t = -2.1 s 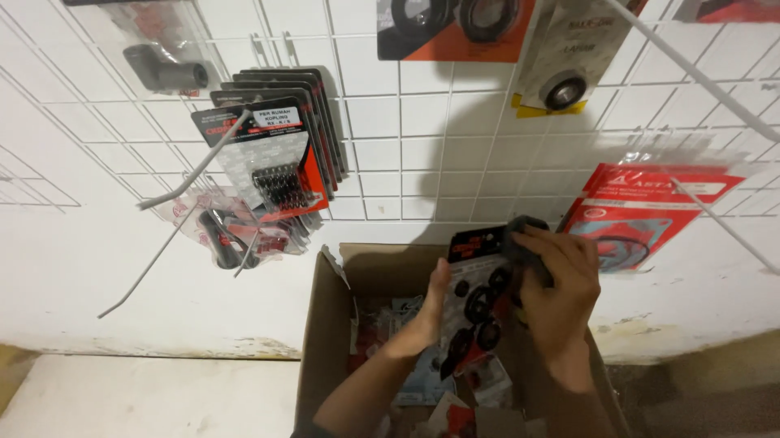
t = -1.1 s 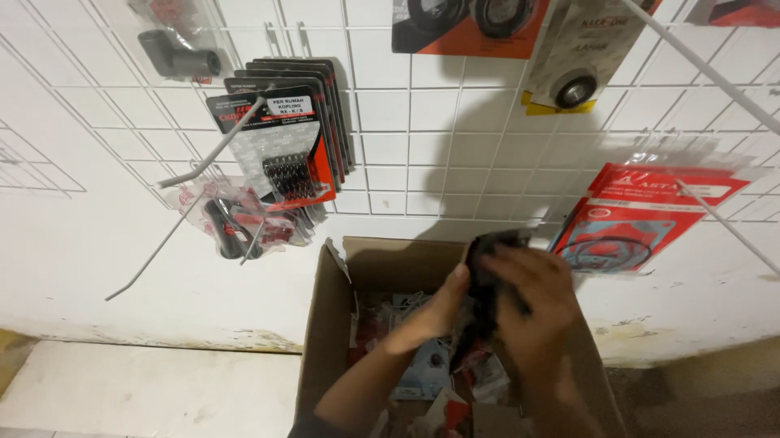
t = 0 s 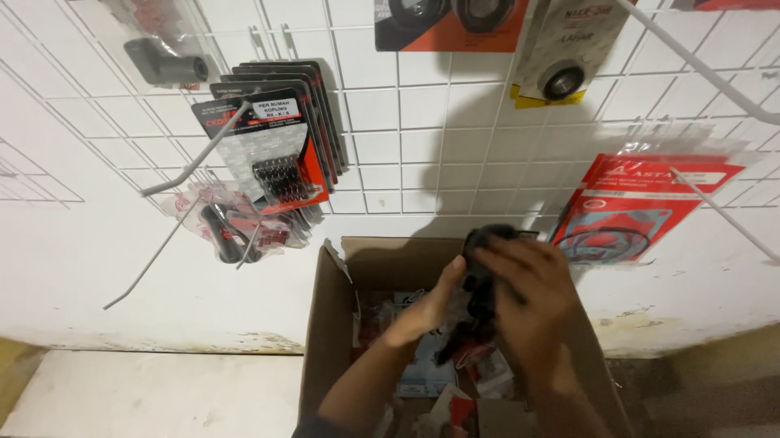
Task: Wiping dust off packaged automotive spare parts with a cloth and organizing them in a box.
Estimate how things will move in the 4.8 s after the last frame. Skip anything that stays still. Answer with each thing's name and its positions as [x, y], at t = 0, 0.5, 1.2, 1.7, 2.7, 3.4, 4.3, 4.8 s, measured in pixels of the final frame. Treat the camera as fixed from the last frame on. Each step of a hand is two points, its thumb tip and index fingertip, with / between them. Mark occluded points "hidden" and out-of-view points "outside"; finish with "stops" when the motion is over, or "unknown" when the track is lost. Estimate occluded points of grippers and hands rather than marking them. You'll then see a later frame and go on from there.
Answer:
black and orange oil seal blister pack: [470, 302] [468, 281] [448, 254] [450, 244] [424, 248] [430, 251] [435, 255] [435, 257]
dark grey wiping cloth: [487, 262] [514, 247] [449, 293] [446, 289] [435, 311] [451, 309] [478, 301] [482, 305]
left hand: [454, 261]/[486, 249] [436, 242]/[484, 242] [412, 240]/[432, 232] [408, 237]/[452, 215] [382, 246]/[439, 214] [375, 233]/[443, 205] [386, 226]/[456, 204] [384, 225]/[442, 208]
right hand: [497, 273]/[484, 248] [515, 269]/[496, 243] [459, 318]/[442, 296] [458, 305]/[439, 279] [450, 333]/[425, 307] [473, 329]/[445, 306] [501, 319]/[473, 293] [519, 318]/[483, 295]

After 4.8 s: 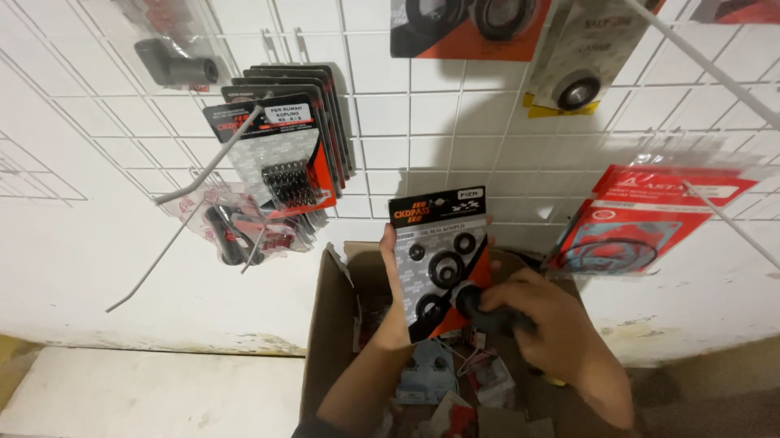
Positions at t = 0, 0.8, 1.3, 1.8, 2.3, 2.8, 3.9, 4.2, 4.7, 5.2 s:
black and orange oil seal blister pack: [444, 264] [482, 294] [480, 293] [472, 279] [478, 301] [477, 288] [448, 263] [437, 264] [418, 257] [429, 264]
dark grey wiping cloth: [490, 314] [479, 267] [499, 250] [516, 249] [482, 265] [521, 245] [488, 269] [480, 279] [465, 328] [456, 328]
left hand: [393, 231]/[452, 216] [448, 264]/[476, 254] [443, 260]/[459, 251] [423, 255]/[437, 240] [453, 257]/[498, 253] [439, 245]/[467, 241] [397, 251]/[427, 231] [386, 244]/[442, 222] [380, 263]/[423, 215] [385, 273]/[428, 217]
right hand: [527, 328]/[491, 304] [494, 290]/[480, 256] [507, 271]/[495, 240] [510, 271]/[505, 239] [487, 280]/[478, 250] [519, 270]/[506, 240] [496, 287]/[480, 257] [486, 308]/[465, 276] [477, 346]/[456, 321] [473, 340]/[449, 317]

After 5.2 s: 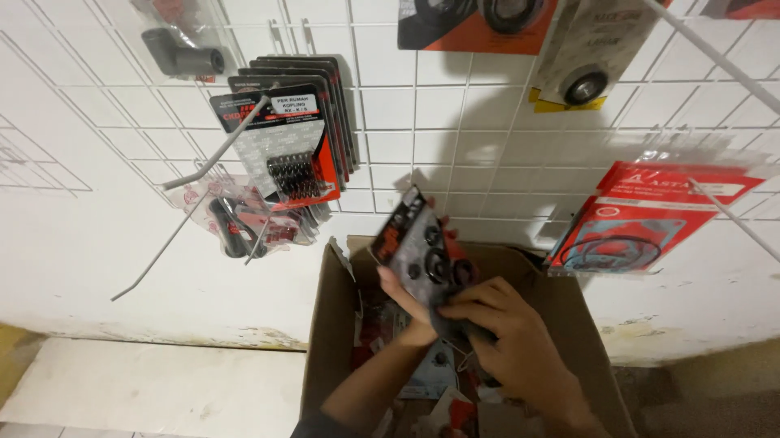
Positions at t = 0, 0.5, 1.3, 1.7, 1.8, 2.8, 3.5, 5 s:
black and orange oil seal blister pack: [427, 260] [431, 261] [426, 258] [452, 264] [452, 264] [471, 284] [472, 284] [469, 277]
dark grey wiping cloth: [453, 324] [462, 310] [476, 286] [468, 280] [470, 277] [508, 274] [487, 296] [509, 262]
left hand: [383, 269]/[426, 213] [376, 254]/[423, 201] [393, 251]/[419, 235] [402, 244]/[406, 240] [436, 258]/[425, 233] [425, 247]/[486, 235] [431, 254]/[511, 238] [436, 241]/[466, 236]
right hand: [470, 335]/[446, 313] [479, 332]/[453, 305] [493, 307]/[468, 278] [486, 297]/[464, 274] [487, 303]/[463, 268] [533, 297]/[500, 263] [515, 308]/[483, 280] [516, 277]/[505, 241]

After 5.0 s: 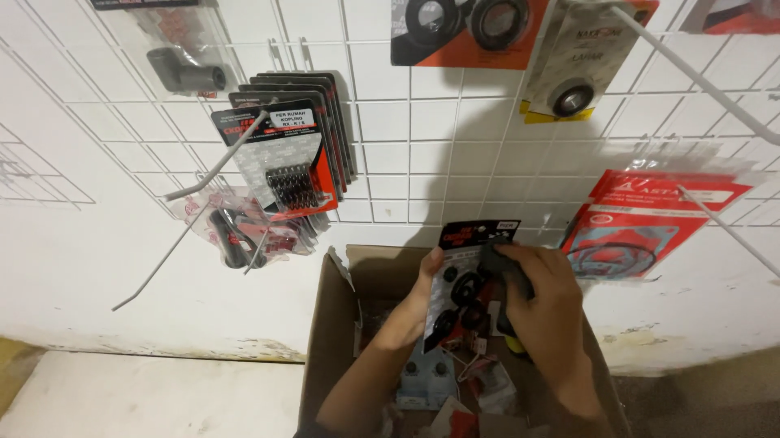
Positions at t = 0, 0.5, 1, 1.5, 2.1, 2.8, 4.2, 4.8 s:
black and orange oil seal blister pack: [466, 286] [444, 267] [422, 266] [403, 264] [413, 267] [419, 265] [421, 270] [445, 287]
dark grey wiping cloth: [505, 270] [485, 282] [452, 293] [459, 348] [461, 348] [470, 333] [509, 326] [515, 292]
left hand: [433, 249]/[464, 246] [396, 229]/[463, 209] [384, 259]/[421, 206] [354, 258]/[398, 201] [366, 275]/[410, 211] [358, 263]/[414, 202] [358, 256]/[433, 208] [395, 256]/[469, 222]
right hand: [512, 285]/[501, 250] [485, 290]/[471, 267] [461, 321]/[444, 295] [462, 357]/[440, 339] [469, 355]/[448, 337] [463, 328]/[458, 306] [507, 317]/[490, 292] [519, 288]/[536, 258]

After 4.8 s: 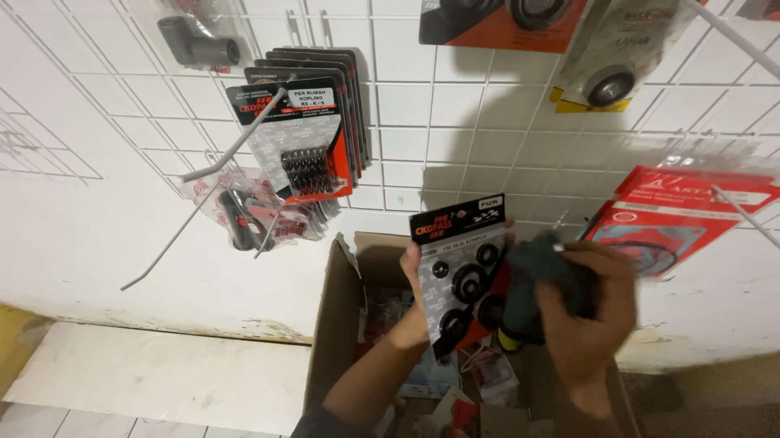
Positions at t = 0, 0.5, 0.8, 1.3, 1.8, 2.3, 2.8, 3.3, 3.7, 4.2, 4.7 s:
black and orange oil seal blister pack: [463, 277] [483, 288] [473, 288] [479, 291] [467, 292] [473, 282] [490, 260] [497, 265] [495, 260] [505, 237] [490, 238]
dark grey wiping cloth: [539, 287] [516, 230] [501, 234] [516, 231] [480, 252] [492, 243] [511, 246] [577, 232] [597, 232] [478, 264] [474, 262]
left hand: [414, 244]/[491, 212] [441, 255]/[467, 243] [447, 237]/[481, 228] [451, 244]/[500, 240] [430, 255]/[462, 264] [447, 245]/[491, 233] [500, 273]/[491, 208] [486, 240]/[471, 201] [468, 242]/[487, 236] [465, 230]/[502, 210] [444, 249]/[483, 234]
right hand: [542, 283]/[563, 253] [510, 238]/[516, 202] [499, 248]/[499, 216] [509, 242]/[514, 204] [477, 271]/[482, 229] [492, 256]/[495, 217] [506, 279]/[523, 239] [549, 250]/[558, 229] [575, 236]/[619, 207] [474, 289]/[483, 252] [466, 290]/[477, 250]

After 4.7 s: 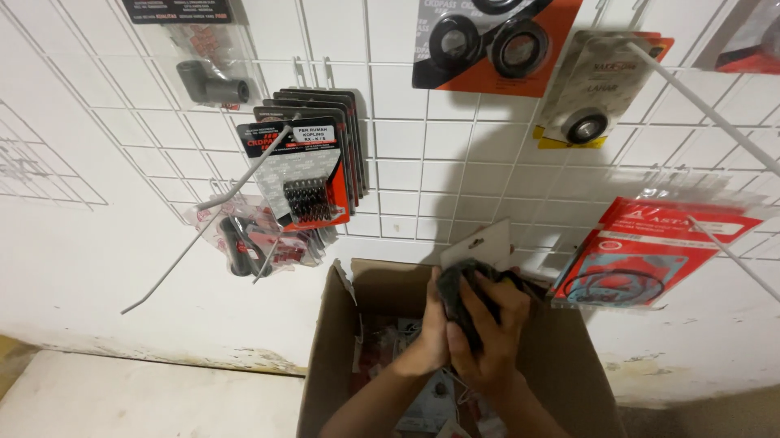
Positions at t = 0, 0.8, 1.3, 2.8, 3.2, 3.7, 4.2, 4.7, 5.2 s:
black and orange oil seal blister pack: [478, 270] [473, 270] [453, 268] [459, 291] [471, 292] [467, 278] [440, 279] [432, 258] [476, 293]
dark grey wiping cloth: [461, 294] [458, 282] [440, 298] [497, 259] [480, 270] [450, 293] [476, 272] [440, 306] [489, 283]
left hand: [433, 281]/[471, 267] [431, 282]/[455, 265] [426, 289]/[424, 257] [415, 273]/[449, 252] [450, 297]/[458, 279] [439, 291]/[436, 260] [396, 260]/[439, 240] [374, 261]/[419, 234] [434, 288]/[489, 282]
right hand: [453, 323]/[463, 283] [458, 308]/[463, 277] [437, 322]/[440, 295] [483, 283]/[492, 257] [478, 289]/[486, 258] [454, 312]/[458, 282] [467, 296]/[471, 267] [440, 336]/[434, 313] [489, 312]/[489, 285]

